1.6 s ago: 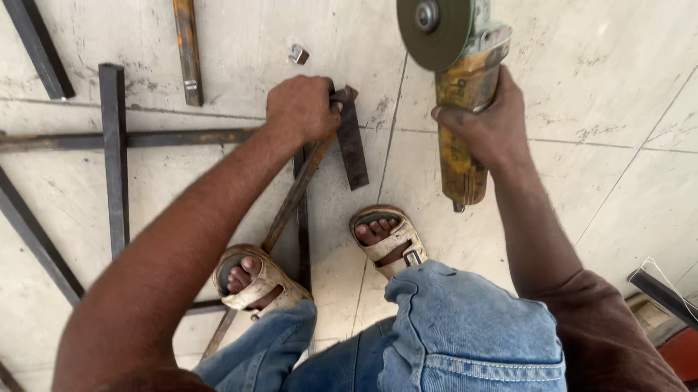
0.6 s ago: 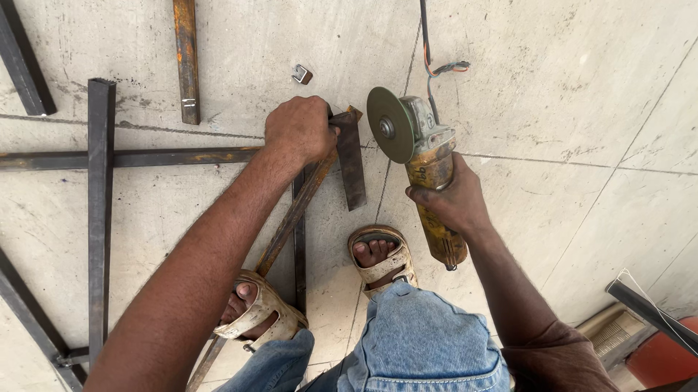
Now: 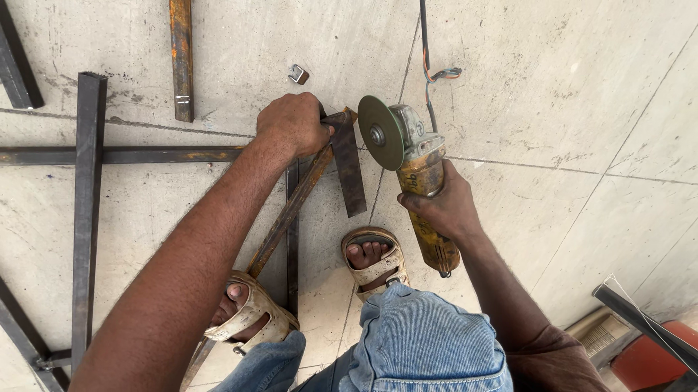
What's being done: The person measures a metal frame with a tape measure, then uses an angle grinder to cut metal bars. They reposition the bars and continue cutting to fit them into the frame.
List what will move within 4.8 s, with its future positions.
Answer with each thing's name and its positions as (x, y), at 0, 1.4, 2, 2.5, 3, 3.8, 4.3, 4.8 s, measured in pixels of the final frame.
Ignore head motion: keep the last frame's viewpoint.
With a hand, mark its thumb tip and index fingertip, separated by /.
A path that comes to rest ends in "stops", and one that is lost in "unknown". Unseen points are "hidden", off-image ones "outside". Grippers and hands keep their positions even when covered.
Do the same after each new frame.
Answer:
yellow angle grinder: (418, 174) (415, 176) (420, 172) (415, 176) (413, 174) (449, 149) (474, 163) (517, 130)
steel try square: (345, 150) (347, 151) (348, 150) (348, 151) (350, 149) (333, 118) outside outside
long rusty metal bar: (284, 220) (285, 222) (284, 221) (284, 222) (284, 219) (280, 227) (280, 227) (297, 188)
left hand: (331, 135)/(311, 137) (332, 134)/(312, 137) (333, 136)/(313, 135) (334, 137)/(313, 135) (333, 137)/(313, 135) (310, 109)/(300, 103) (117, 217)/(37, 185) (289, 209)/(268, 210)
right hand: (401, 200)/(423, 171) (398, 201)/(420, 173) (402, 198)/(423, 173) (398, 201)/(419, 175) (396, 199)/(417, 174) (427, 178)/(449, 149) (455, 196)/(472, 158) (485, 175)/(518, 125)

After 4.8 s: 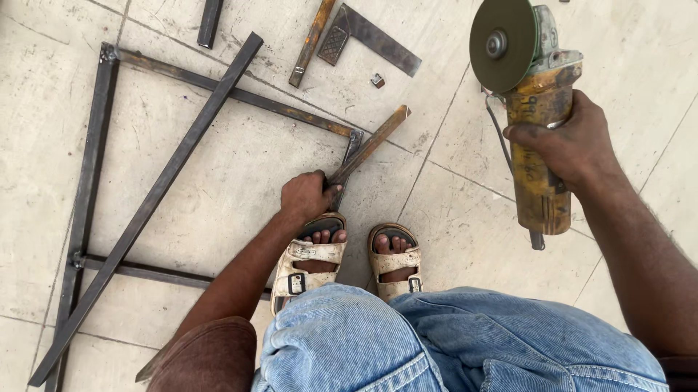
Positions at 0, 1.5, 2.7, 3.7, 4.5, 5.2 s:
yellow angle grinder: (537, 103) (411, 90) (407, 87) (407, 89) (407, 75) (407, 74)
long rusty metal bar: (347, 169) (324, 132) (328, 132) (325, 131) (326, 128) (327, 125)
left hand: (335, 184)/(316, 185) (320, 165)/(302, 167) (321, 167)/(305, 170) (320, 167)/(303, 168) (323, 160)/(306, 164) (322, 158)/(308, 164)
right hand: (512, 133)/(536, 107) (399, 118)/(419, 97) (394, 111)/(413, 89) (396, 113)/(414, 94) (399, 106)/(422, 81) (398, 104)/(418, 84)

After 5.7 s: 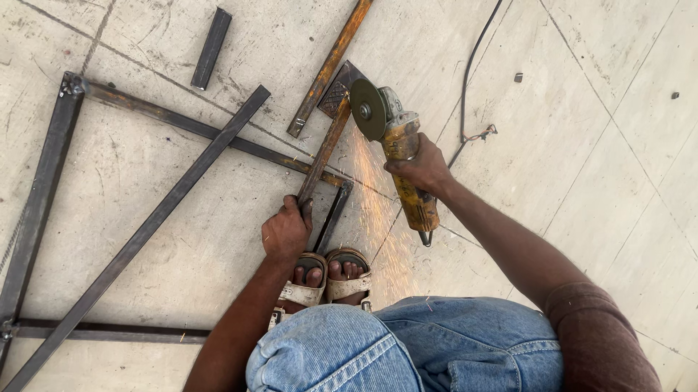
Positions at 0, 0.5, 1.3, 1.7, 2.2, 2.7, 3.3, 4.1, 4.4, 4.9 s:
yellow angle grinder: (400, 143) (400, 140) (399, 134) (399, 136) (426, 117) (405, 152) (396, 154) stops
right hand: (387, 167)/(404, 146) (387, 167)/(405, 145) (389, 161)/(403, 139) (388, 161)/(402, 140) (411, 143)/(425, 122) (394, 177)/(412, 157) (386, 178)/(399, 157) stops

